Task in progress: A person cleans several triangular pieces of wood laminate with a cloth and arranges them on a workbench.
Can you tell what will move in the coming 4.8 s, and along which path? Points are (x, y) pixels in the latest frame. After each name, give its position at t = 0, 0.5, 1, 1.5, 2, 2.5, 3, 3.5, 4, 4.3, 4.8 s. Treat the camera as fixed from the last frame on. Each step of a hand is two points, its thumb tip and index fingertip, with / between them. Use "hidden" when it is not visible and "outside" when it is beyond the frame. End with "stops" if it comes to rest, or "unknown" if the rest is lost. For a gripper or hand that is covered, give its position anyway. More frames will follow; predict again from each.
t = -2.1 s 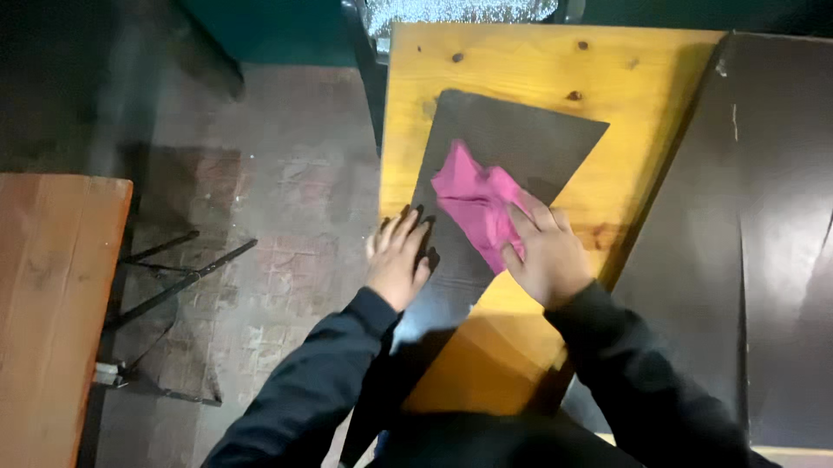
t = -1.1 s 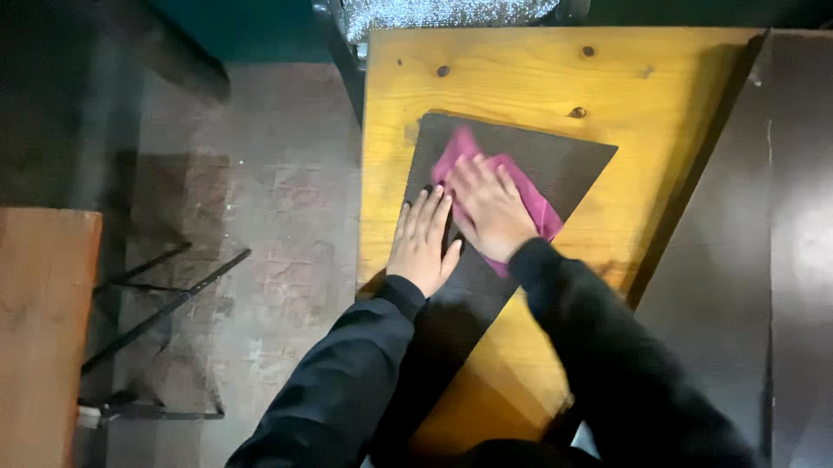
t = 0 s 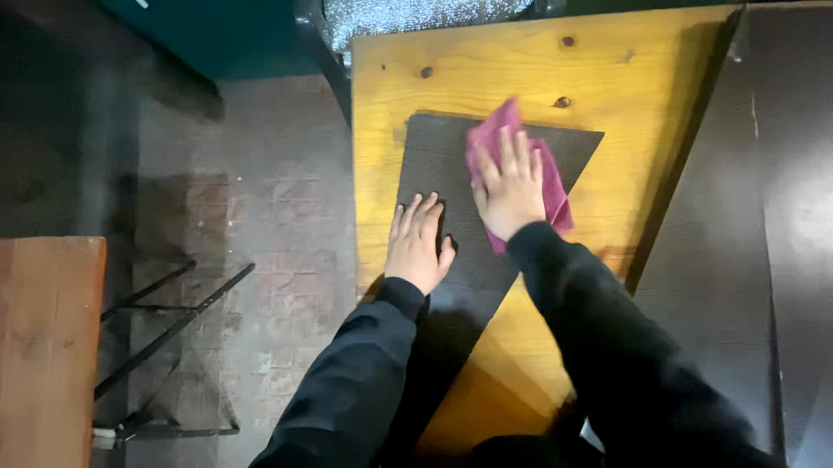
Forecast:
pink cloth: (518, 175) (486, 177) (461, 157) (462, 158) (476, 173) (507, 179) (462, 264) (450, 252) (441, 272) (457, 258) (458, 267)
left hand: (447, 237)/(440, 206) (448, 237)/(438, 203) (454, 235)/(433, 195) (446, 230)/(431, 196) (440, 229)/(428, 200) (426, 281)/(436, 264) (442, 370)/(433, 327) (456, 339)/(446, 295) (431, 406)/(437, 379) (437, 418)/(443, 384) (437, 411)/(443, 381)
right hand: (476, 183)/(477, 146) (449, 190)/(443, 154) (433, 175)/(420, 145) (427, 179)/(424, 126) (443, 191)/(437, 144) (470, 191)/(471, 149) (448, 303)/(419, 281) (424, 278)/(403, 250) (410, 296)/(393, 262) (436, 289)/(411, 253) (437, 296)/(413, 260)

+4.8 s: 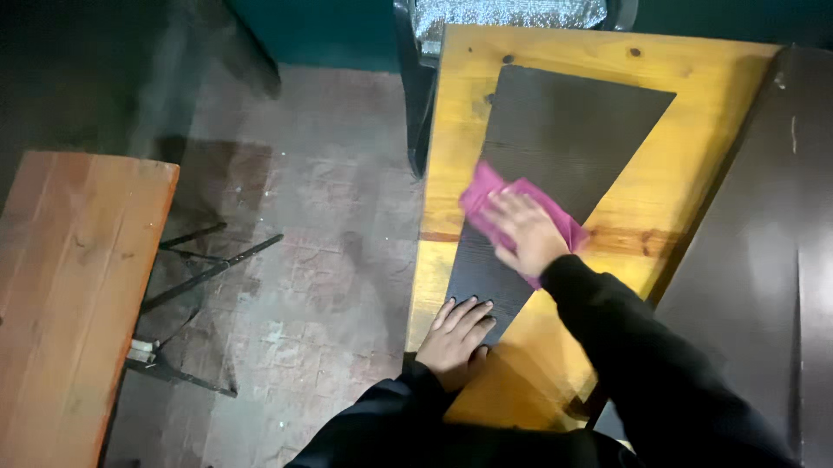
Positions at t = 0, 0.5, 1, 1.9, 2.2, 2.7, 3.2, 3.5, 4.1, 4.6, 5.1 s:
pink cloth: (522, 220) (524, 219) (514, 229) (506, 279) (507, 279) (492, 301) (494, 336) (505, 322) (493, 349) (495, 348) (463, 410)
left hand: (484, 347)/(493, 321) (486, 346)/(496, 320) (484, 343)/(497, 319) (475, 337)/(486, 314) (454, 366)/(453, 337) (437, 403)/(437, 357) (434, 398)/(434, 353) (436, 399)/(435, 355) (434, 401)/(436, 356) (410, 369)/(413, 340) (436, 382)/(447, 359)
right hand: (497, 245)/(481, 208) (498, 245)/(487, 208) (492, 255)/(473, 229) (493, 296)/(468, 293) (491, 291)/(469, 281) (479, 315)/(461, 301) (476, 360)/(458, 347) (494, 340)/(478, 323) (476, 358)/(463, 343) (477, 368)/(471, 351) (445, 440)/(429, 429)

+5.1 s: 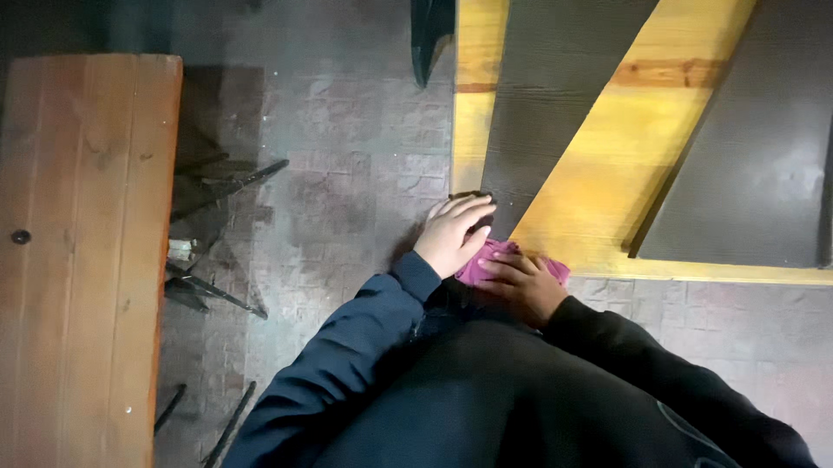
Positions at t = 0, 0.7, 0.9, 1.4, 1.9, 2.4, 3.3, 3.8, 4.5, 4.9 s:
pink cloth: (508, 266) (513, 263) (540, 264) (552, 278) (601, 266) (818, 247) outside outside outside outside
left hand: (487, 229)/(496, 207) (483, 234)/(487, 206) (480, 227)/(486, 204) (535, 256)/(529, 228) (560, 243)/(564, 226) (750, 227)/(751, 210) (772, 203)/(776, 210) outside outside outside
right hand: (492, 295)/(476, 286) (494, 283)/(476, 272) (553, 259)/(543, 236) (570, 267)/(560, 255) (619, 267)/(609, 241) outside/(814, 215) outside outside outside outside

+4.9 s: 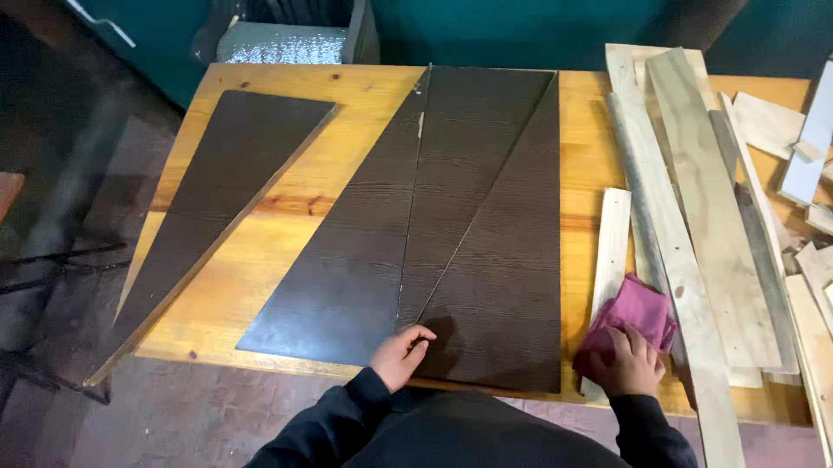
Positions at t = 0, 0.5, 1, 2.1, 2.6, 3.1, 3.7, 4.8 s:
dark triangular laminate piece: (217, 189) (217, 189) (217, 189) (233, 182) (240, 190) (241, 182) (313, 161) (317, 162)
left hand: (425, 343)/(435, 340) (371, 321)/(383, 320) (220, 292)/(229, 287) (175, 307)/(150, 271) (170, 291)/(178, 289) (177, 283)/(184, 283) (255, 240)/(260, 244) (279, 243)/(271, 245)
right hand: (591, 358)/(609, 329) (528, 339)/(526, 320) (364, 324)/(363, 311) (272, 308)/(272, 301) (245, 252)/(233, 269) (228, 261)/(236, 256) (298, 214)/(319, 214) (334, 254)/(325, 245)

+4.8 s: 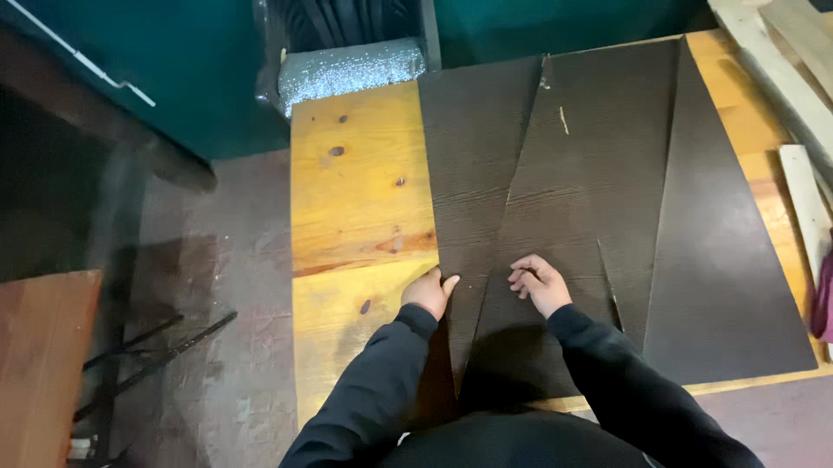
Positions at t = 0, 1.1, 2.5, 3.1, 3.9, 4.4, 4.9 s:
dark triangular laminate piece: (474, 182) (482, 182) (482, 182) (482, 182) (480, 175) (468, 178) (365, 186)
left hand: (459, 278)/(437, 281) (534, 378)/(529, 380) (585, 390)/(568, 363) (428, 320)/(427, 314) (459, 323)/(465, 323) (474, 338)/(458, 336) (389, 361)/(373, 357)
right hand: (526, 275)/(512, 268) (661, 342)/(652, 334) (699, 381)/(682, 341) (657, 352)/(654, 320) (550, 255)/(525, 264) (490, 245)/(501, 245) (398, 257)/(413, 260)

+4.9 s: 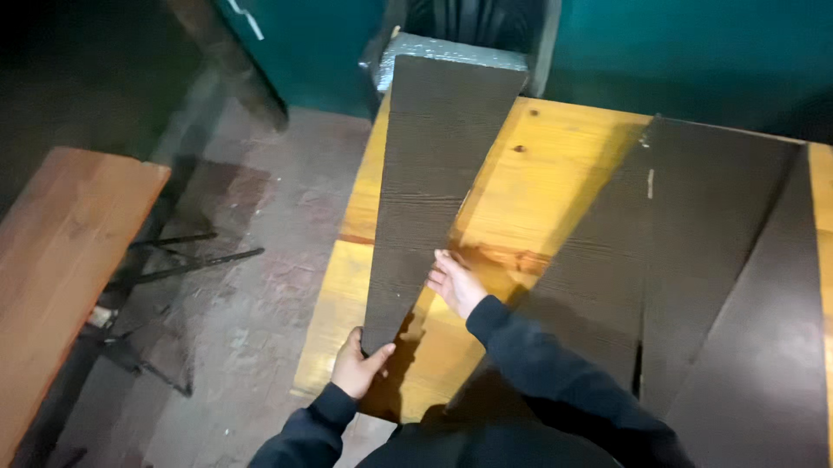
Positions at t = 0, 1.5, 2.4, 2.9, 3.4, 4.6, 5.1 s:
dark triangular laminate piece: (429, 175) (394, 176) stops
dark triangular laminate piece with chipped tip: (582, 331) (582, 331) (590, 332) (554, 321) (480, 316) (431, 289) (422, 290)
left hand: (392, 345)/(378, 336) (442, 353)/(438, 333) (476, 348)/(464, 359) (454, 368)/(452, 377) (382, 351)/(381, 365) (323, 359)/(305, 329) (390, 368)/(399, 353)
right hand: (436, 253)/(448, 261) (569, 402)/(575, 370) (609, 430)/(599, 398) (618, 379)/(616, 352) (522, 341)/(538, 352) (464, 325)/(483, 332) (534, 367)/(540, 372)

